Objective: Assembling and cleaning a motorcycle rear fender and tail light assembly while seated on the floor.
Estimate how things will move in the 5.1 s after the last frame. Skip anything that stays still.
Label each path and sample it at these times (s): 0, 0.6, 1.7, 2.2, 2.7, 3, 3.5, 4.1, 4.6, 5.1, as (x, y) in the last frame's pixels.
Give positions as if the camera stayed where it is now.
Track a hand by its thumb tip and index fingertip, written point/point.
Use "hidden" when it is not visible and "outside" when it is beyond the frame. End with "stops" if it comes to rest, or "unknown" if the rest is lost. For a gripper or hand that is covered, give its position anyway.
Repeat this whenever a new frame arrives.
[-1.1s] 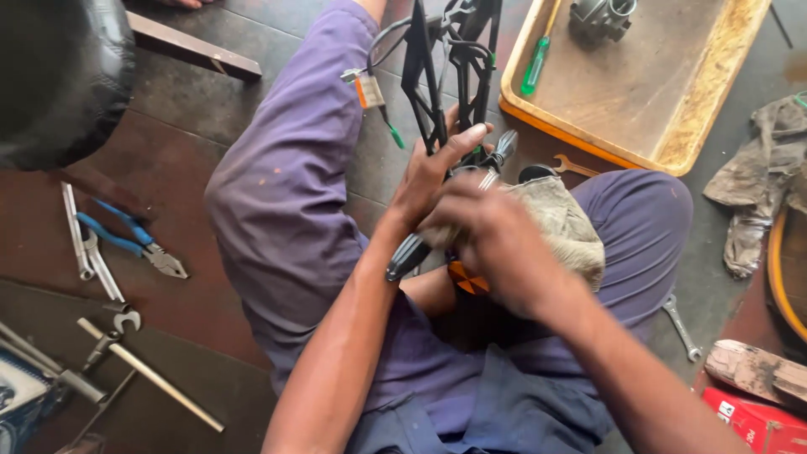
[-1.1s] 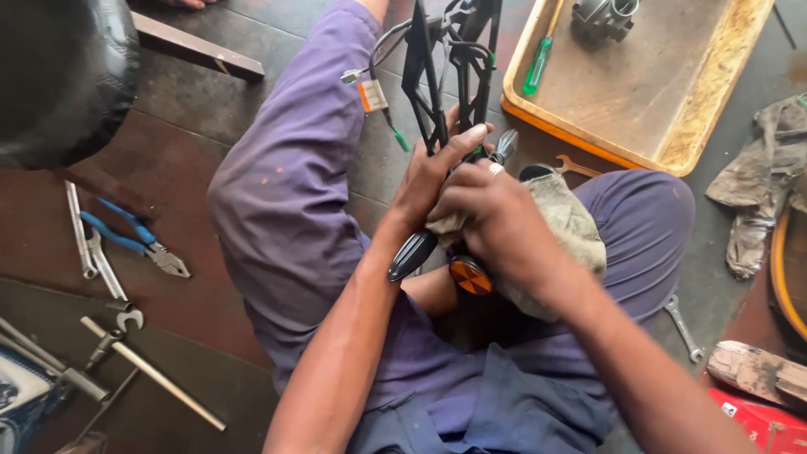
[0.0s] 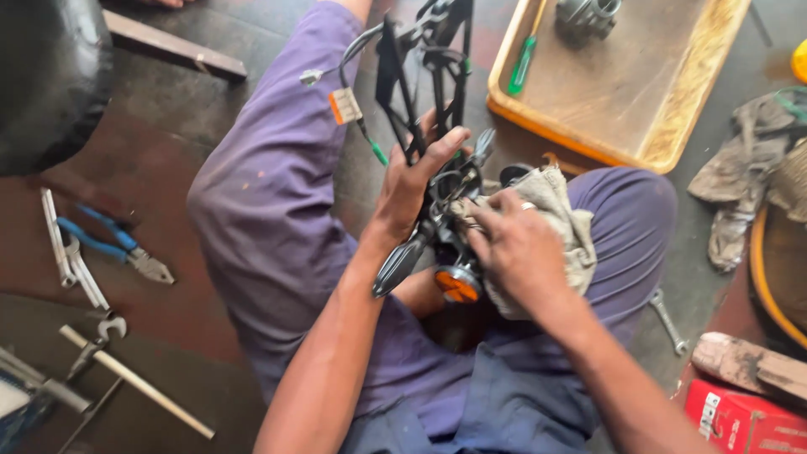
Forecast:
black motorcycle fender and tail light assembly: (436, 158) (452, 173) (459, 179) (456, 178) (455, 177) (462, 178) (455, 177) (426, 161) (443, 165) (456, 167)
beige cleaning rag: (545, 237) (534, 241) (560, 260) (559, 272) (556, 267) (550, 257) (547, 252) (559, 258) (557, 246) (559, 249)
left hand: (454, 137)/(461, 120) (480, 159)/(475, 113) (473, 162)/(470, 109) (471, 162)/(469, 111) (471, 165)/(470, 111) (477, 168)/(478, 113) (475, 173)/(477, 123) (432, 158)/(431, 92) (454, 171)/(450, 104) (465, 178)/(463, 110)
right hand: (469, 230)/(470, 208) (474, 244)/(456, 226) (503, 289)/(481, 264) (502, 299)/(491, 270) (496, 275)/(485, 254) (505, 224)/(490, 200) (490, 213)/(501, 201) (501, 225)/(499, 198) (508, 180)/(526, 180) (523, 181)/(540, 182)

